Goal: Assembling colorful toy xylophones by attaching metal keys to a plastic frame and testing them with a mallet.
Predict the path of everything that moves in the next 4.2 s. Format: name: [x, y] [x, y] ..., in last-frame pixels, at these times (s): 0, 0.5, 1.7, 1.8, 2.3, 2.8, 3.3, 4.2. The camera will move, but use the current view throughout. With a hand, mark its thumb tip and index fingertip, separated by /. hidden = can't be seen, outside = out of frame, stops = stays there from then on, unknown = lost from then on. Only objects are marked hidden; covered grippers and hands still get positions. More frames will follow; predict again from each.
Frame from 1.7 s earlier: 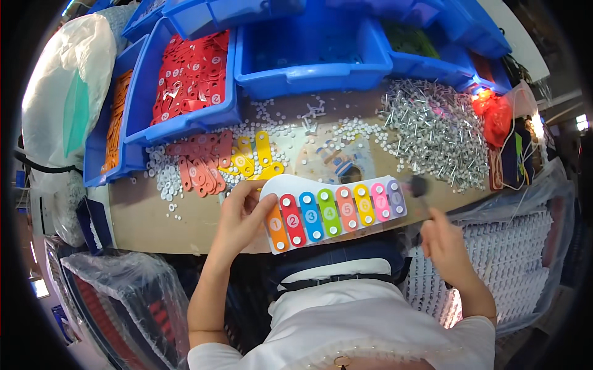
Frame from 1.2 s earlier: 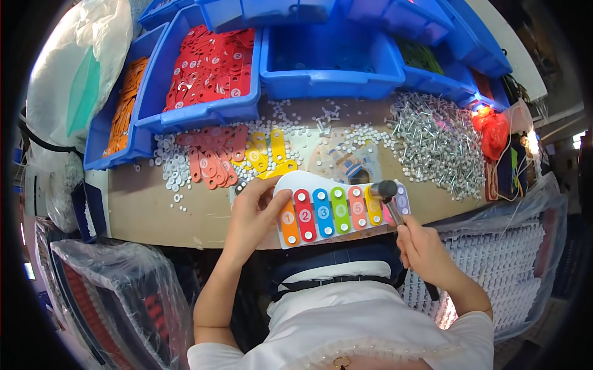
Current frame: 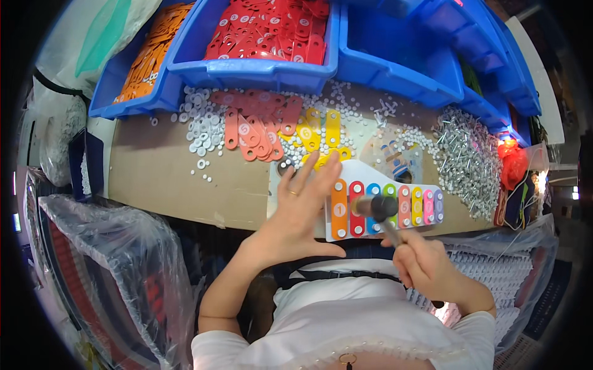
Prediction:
colorful toy xylophone: [378, 203] [382, 208] [396, 208] [402, 208] [419, 208] [455, 200] [373, 205] [108, 340]
small hammer with black handle: [397, 241] [395, 256] [438, 259] [447, 259] [449, 260] [491, 192] [492, 187] hidden
left hand: [341, 249]/[338, 161] [342, 249]/[352, 170] [364, 237]/[386, 174] [363, 237]/[385, 175] [362, 237]/[383, 176] [358, 236]/[368, 179] [349, 241]/[316, 189] [126, 286]/[122, 286]
right hand: [401, 247]/[389, 239] [399, 263]/[389, 252] [433, 263]/[422, 254] [438, 263]/[427, 256] [446, 262]/[437, 254] [490, 184]/[500, 171] [413, 202]/[408, 190] [180, 279]/[141, 278]

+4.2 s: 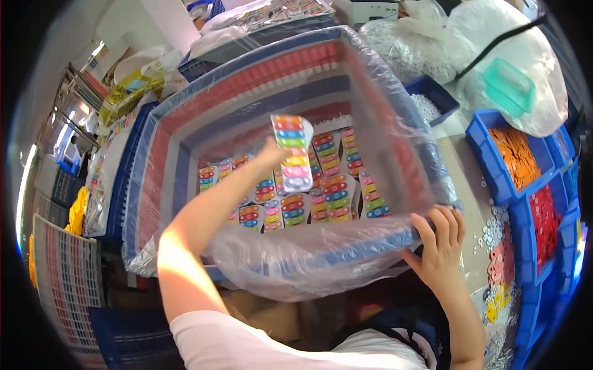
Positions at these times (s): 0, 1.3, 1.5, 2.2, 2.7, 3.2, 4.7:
colorful toy xylophone: [294, 153] [321, 184] [320, 184] [305, 202] [317, 207] [315, 204] hidden
left hand: [294, 152]/[286, 144] [326, 215]/[294, 186] [325, 210]/[292, 185] [316, 227]/[295, 206] [303, 201]/[298, 190] [324, 190]/[327, 175] [498, 336]/[501, 346]
right hand: [402, 250]/[414, 219] [395, 259]/[412, 232] [394, 258]/[411, 230] [388, 256]/[407, 232] [386, 249]/[398, 218] [388, 249]/[405, 220] outside

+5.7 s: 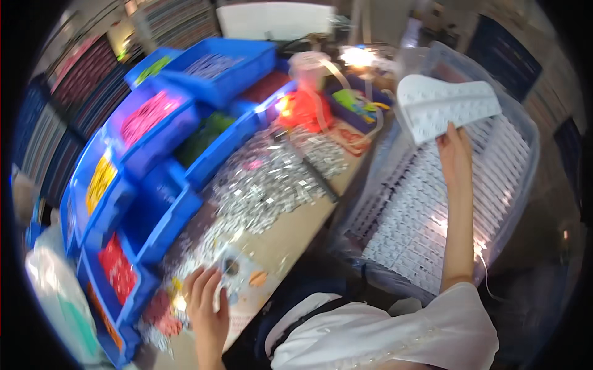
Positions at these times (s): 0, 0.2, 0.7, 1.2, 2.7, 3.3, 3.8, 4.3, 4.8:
white plastic xylophone frame: [447, 106] [285, 212] [249, 306] [255, 290] [248, 292] [243, 294] stops
left hand: [221, 291]/[219, 273] [217, 289]/[198, 267] [231, 328]/[208, 308] [245, 309]/[231, 289] [205, 274]/[202, 271] [226, 325]/[211, 313] [216, 311]/[208, 301] [214, 225]/[214, 218] [235, 312]/[227, 298]
right hand: [447, 126]/[445, 114] [328, 243]/[312, 226] [283, 335]/[262, 322] [272, 259]/[254, 248] [261, 273]/[252, 268] [243, 308]/[235, 306] [242, 238]/[237, 233] [250, 219]/[247, 215] [259, 291]/[248, 291]

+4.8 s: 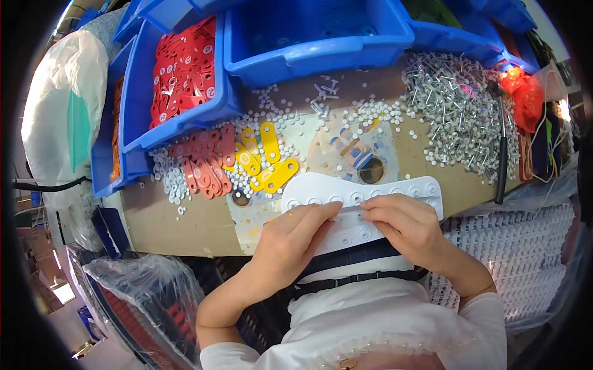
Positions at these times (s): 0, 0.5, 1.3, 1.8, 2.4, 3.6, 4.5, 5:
left hand: [326, 227]/[337, 207] [338, 202]/[348, 187] [369, 129]/[368, 121] [358, 203]/[375, 182] [366, 227]/[395, 199] [368, 119]/[371, 113] [403, 216]/[424, 194] [338, 219]/[343, 195]
right hand: [375, 221]/[370, 216] [418, 164]/[418, 153] [409, 103]/[410, 94] [437, 158]/[434, 149] [415, 209]/[409, 201] [403, 104]/[397, 93] [434, 201]/[439, 194] [397, 239]/[397, 190]

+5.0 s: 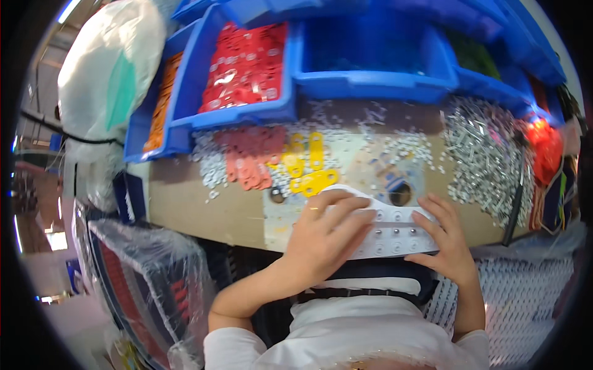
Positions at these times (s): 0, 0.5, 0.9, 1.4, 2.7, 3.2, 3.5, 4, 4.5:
white plastic xylophone frame: [375, 227] [364, 233] [364, 233] [364, 233] [371, 228] [359, 229] [358, 237] [358, 237] [369, 229]
left hand: [361, 233]/[372, 211] [208, 171]/[205, 158] [228, 153]/[219, 140] [180, 164]/[179, 160] [315, 232]/[328, 215] [278, 221]/[279, 208] [204, 159]/[203, 150] [216, 161]/[213, 154] [356, 219]/[358, 210]
right hand: [408, 262]/[416, 217] [326, 213]/[299, 188] [253, 169]/[240, 148] [244, 151]/[235, 149] [348, 222]/[343, 211] [352, 215]/[350, 206] [245, 165]/[237, 158] [246, 159]/[247, 153] [381, 216]/[382, 208]

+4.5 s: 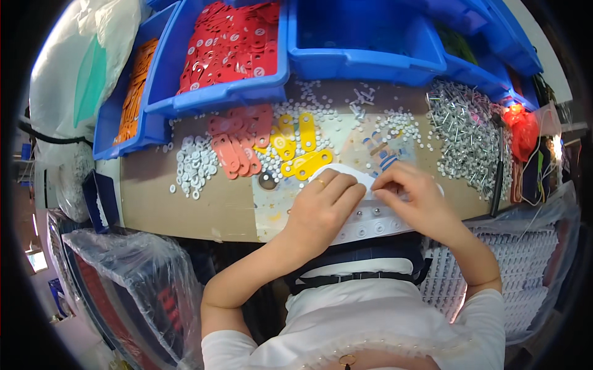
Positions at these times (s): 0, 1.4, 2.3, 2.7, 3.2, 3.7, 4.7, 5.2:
white plastic xylophone frame: [372, 207] [364, 216] [371, 202] [376, 205] [377, 194] [354, 202] stops
left hand: [355, 200]/[359, 190] [271, 206]/[267, 198] [304, 233]/[304, 224] [321, 253]/[329, 241] [319, 250]/[329, 235] [182, 188]/[176, 180] [197, 202]/[193, 198] [301, 201]/[301, 190]
right hand: [380, 195]/[380, 187] [270, 168]/[268, 162] [350, 232]/[349, 226] [348, 244]/[350, 236] [354, 239]/[348, 232] [225, 196]/[218, 193] [330, 162]/[319, 160] [405, 180]/[403, 173]

